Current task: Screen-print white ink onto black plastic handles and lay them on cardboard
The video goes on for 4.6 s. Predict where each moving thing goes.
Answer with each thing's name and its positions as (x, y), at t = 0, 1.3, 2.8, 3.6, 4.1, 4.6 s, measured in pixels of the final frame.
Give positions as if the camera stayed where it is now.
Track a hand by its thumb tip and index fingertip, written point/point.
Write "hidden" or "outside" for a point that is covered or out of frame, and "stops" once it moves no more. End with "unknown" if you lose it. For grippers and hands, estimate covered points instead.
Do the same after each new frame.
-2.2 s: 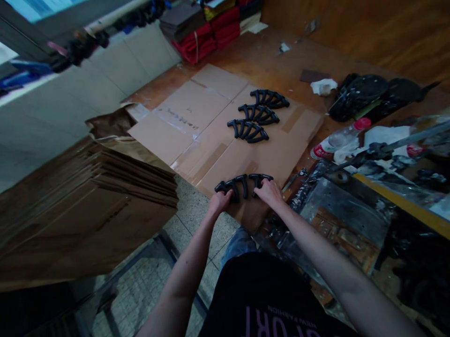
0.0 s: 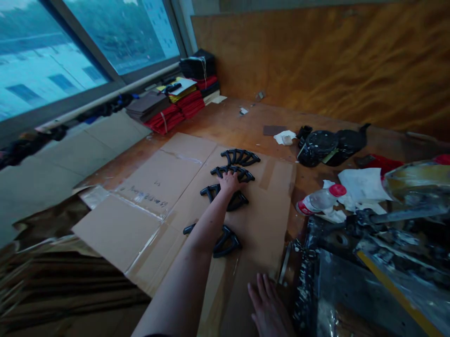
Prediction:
fan-shaped bunch of black handles: (233, 173) (285, 245) (275, 223) (239, 174) (233, 172) (233, 175)
left hand: (246, 182)/(238, 176) (292, 291)/(295, 267) (283, 257)/(284, 238) (250, 186)/(243, 179) (245, 184)/(237, 178) (221, 243)/(216, 230)
right hand: (251, 316)/(248, 285) (249, 292)/(252, 280) (257, 311)/(248, 285) (260, 311)/(247, 285) stops

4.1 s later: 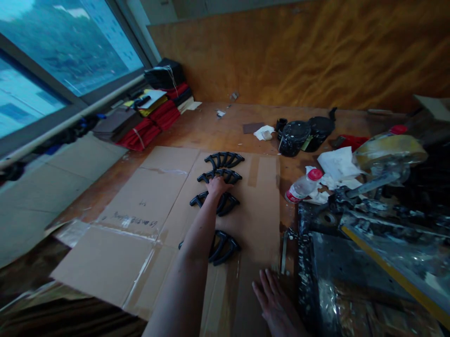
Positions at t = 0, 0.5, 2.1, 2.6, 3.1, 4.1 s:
aluminium screen-printing frame: (408, 243) (408, 243) (408, 243) outside outside (394, 325)
left hand: (233, 185)/(225, 181) (218, 249)/(211, 238) (282, 308)/(262, 281) outside outside outside/(345, 334)

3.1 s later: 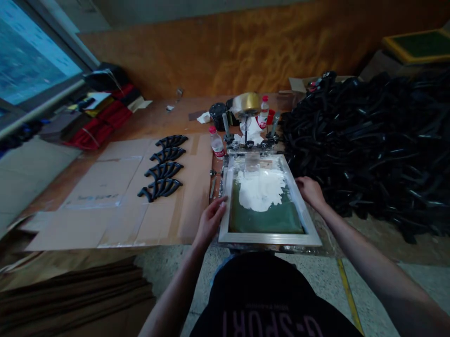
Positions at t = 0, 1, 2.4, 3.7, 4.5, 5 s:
aluminium screen-printing frame: (264, 200) (261, 199) (261, 162) (261, 198) (261, 200) (276, 159)
small ink-covered squeegee: (252, 165) (254, 205) (248, 143) (249, 180) (247, 179) (251, 143)
left hand: (225, 203)/(226, 197) (231, 210)/(228, 203) (201, 215)/(195, 222) (229, 211)/(226, 203) (228, 209)/(224, 200) (207, 159)/(219, 158)
right hand: (291, 176)/(287, 173) (257, 204)/(252, 205) (306, 192)/(300, 192) (251, 185)/(249, 183) (251, 187)/(245, 177) (266, 193)/(270, 192)

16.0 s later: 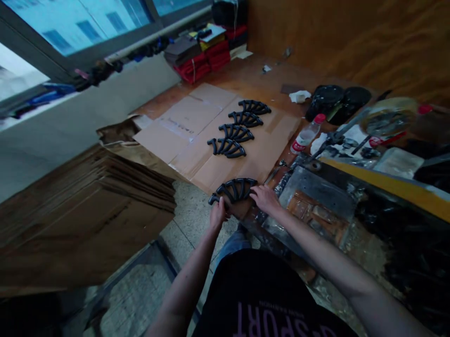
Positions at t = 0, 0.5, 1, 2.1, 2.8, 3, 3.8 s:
black plastic handle: (250, 185) (246, 183) (245, 181) (244, 182) hidden hidden (240, 180)
black plastic handle: (241, 187) (239, 180) (238, 178) (237, 177) hidden hidden (234, 175)
black plastic handle: (233, 187) (231, 178) (230, 174) (229, 173) hidden hidden (227, 171)
black plastic handle: (224, 190) (222, 175) (221, 172) (220, 171) hidden hidden (219, 167)
black plastic handle: (215, 198) (211, 174) (209, 166) (208, 166) hidden hidden (208, 164)
left hand: (222, 197)/(228, 206) (221, 180)/(217, 186) (236, 192)/(234, 184) (240, 191)/(235, 181) unknown
right hand: (251, 194)/(251, 191) (237, 197)/(240, 188) (245, 202)/(245, 195) (246, 201)/(245, 200) stops

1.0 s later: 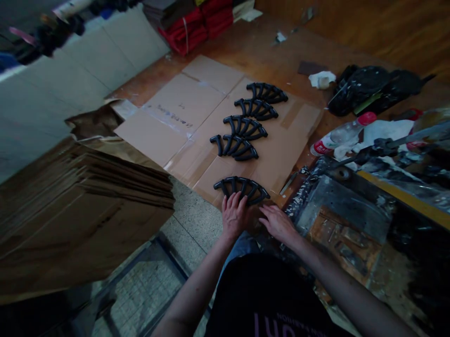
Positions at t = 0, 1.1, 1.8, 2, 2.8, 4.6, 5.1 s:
black plastic handle: (261, 194) (259, 195) hidden hidden (256, 194) (272, 188) (272, 188)
black plastic handle: (252, 190) (251, 189) hidden hidden (248, 188) (265, 187) (265, 187)
black plastic handle: (243, 186) (242, 185) hidden hidden (239, 183) (260, 187) (260, 187)
black plastic handle: (233, 185) (231, 183) hidden hidden (230, 180) (254, 188) (254, 188)
black plastic handle: (221, 186) (218, 183) hidden hidden (218, 179) (248, 190) (248, 190)

